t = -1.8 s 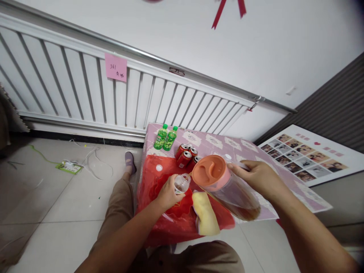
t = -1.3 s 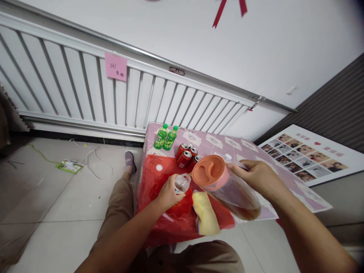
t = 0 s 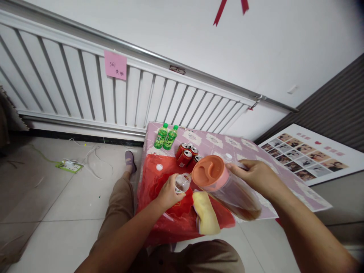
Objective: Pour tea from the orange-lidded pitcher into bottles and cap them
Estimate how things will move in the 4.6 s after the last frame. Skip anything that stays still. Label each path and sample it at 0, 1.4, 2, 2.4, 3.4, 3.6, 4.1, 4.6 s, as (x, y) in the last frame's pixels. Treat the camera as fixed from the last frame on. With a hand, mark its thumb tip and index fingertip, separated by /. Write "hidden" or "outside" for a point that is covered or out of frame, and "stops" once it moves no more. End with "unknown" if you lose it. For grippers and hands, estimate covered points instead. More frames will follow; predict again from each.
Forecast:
clear pitcher with orange lid: (227, 187) (218, 187) hidden hidden (209, 168) stops
left hand: (184, 194)/(179, 175) (183, 195)/(179, 176) (182, 195)/(178, 176) (183, 195)/(178, 177) (183, 196)/(177, 175) (184, 199)/(177, 174) (161, 166)/(161, 160) (161, 165)/(161, 161)
right hand: (224, 164)/(245, 176) (229, 174)/(237, 186) unknown

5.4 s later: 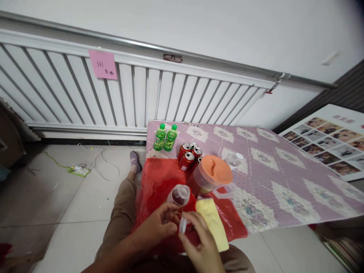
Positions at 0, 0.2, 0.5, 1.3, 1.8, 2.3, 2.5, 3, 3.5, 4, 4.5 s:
white bottle cap: (183, 225) (200, 199) (189, 190) (185, 189) (185, 190) (185, 192) (184, 192) (184, 190) (185, 190) (189, 187) (186, 192)
left hand: (177, 228)/(178, 209) (175, 211)/(169, 184) (183, 209)/(178, 181) (182, 206)/(180, 184) stops
right hand: (185, 228)/(182, 213) (197, 204)/(197, 191) (190, 194)/(180, 183) (182, 193)/(185, 188) (186, 196)/(177, 184) (189, 195)/(173, 188) (187, 197)/(175, 191) (184, 196)/(180, 189) (182, 192)/(184, 191) (192, 190)/(182, 183) (188, 194)/(178, 191)

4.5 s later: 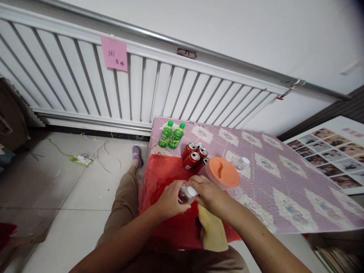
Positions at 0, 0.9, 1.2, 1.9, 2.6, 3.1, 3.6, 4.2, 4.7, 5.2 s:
yellow cloth: (212, 228) (212, 228) (212, 228) (233, 232) (227, 228) (244, 229) (208, 202) (203, 214) stops
right hand: (195, 194)/(185, 191) (189, 194)/(189, 187) (186, 193)/(192, 185) (204, 206)/(208, 195) (224, 225)/(223, 215) (231, 223)/(230, 205) (207, 205)/(201, 187) (198, 209)/(200, 197) stops

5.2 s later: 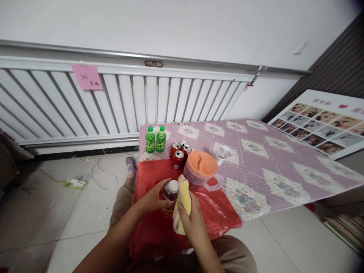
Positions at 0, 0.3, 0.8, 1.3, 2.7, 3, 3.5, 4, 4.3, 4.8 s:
small clear plastic bottle: (170, 192) (171, 192) (171, 192) (170, 191) (168, 189) (167, 192) (163, 185) (163, 190) (169, 198) (196, 228)
white bottle cap: (173, 186) (174, 185) (174, 186) (174, 183) (167, 177) (163, 175) (155, 170) (157, 176) (168, 185) (198, 215)
yellow cloth: (183, 204) (182, 204) (183, 204) (182, 203) (181, 204) (184, 205) (175, 230) (203, 216) (199, 211) (203, 213)
left hand: (172, 204)/(171, 180) (175, 199)/(168, 180) (174, 202)/(170, 183) (174, 204)/(172, 181) (173, 199)/(166, 177) (170, 201)/(164, 176) (166, 193)/(157, 171) (166, 196)/(157, 176) (171, 207)/(167, 184) (188, 245)/(196, 206)
right hand: (181, 202)/(185, 190) (182, 203)/(186, 190) (181, 202)/(186, 189) (181, 202)/(185, 189) (184, 208)/(185, 190) (183, 202)/(183, 191) (181, 220)/(175, 216) (205, 220)/(205, 205) (197, 220)/(201, 203) (191, 251)/(190, 207)

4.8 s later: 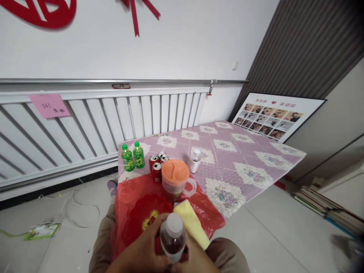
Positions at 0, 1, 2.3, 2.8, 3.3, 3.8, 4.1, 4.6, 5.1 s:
small clear plastic bottle: (173, 240) (217, 168) (206, 156) (206, 156) (205, 156) (205, 155) (207, 149) stops
white bottle cap: (174, 224) (220, 160) (209, 151) stops
left hand: (167, 263)/(172, 215) (138, 188)/(138, 188) (136, 190)/(136, 190) stops
right hand: (169, 268)/(167, 218) (210, 175)/(213, 173) (200, 167)/(204, 163) (200, 162)/(203, 161) (200, 164)/(202, 163) (200, 166)/(204, 163) (202, 162)/(205, 159) (196, 155)/(195, 150) (195, 154)/(195, 149)

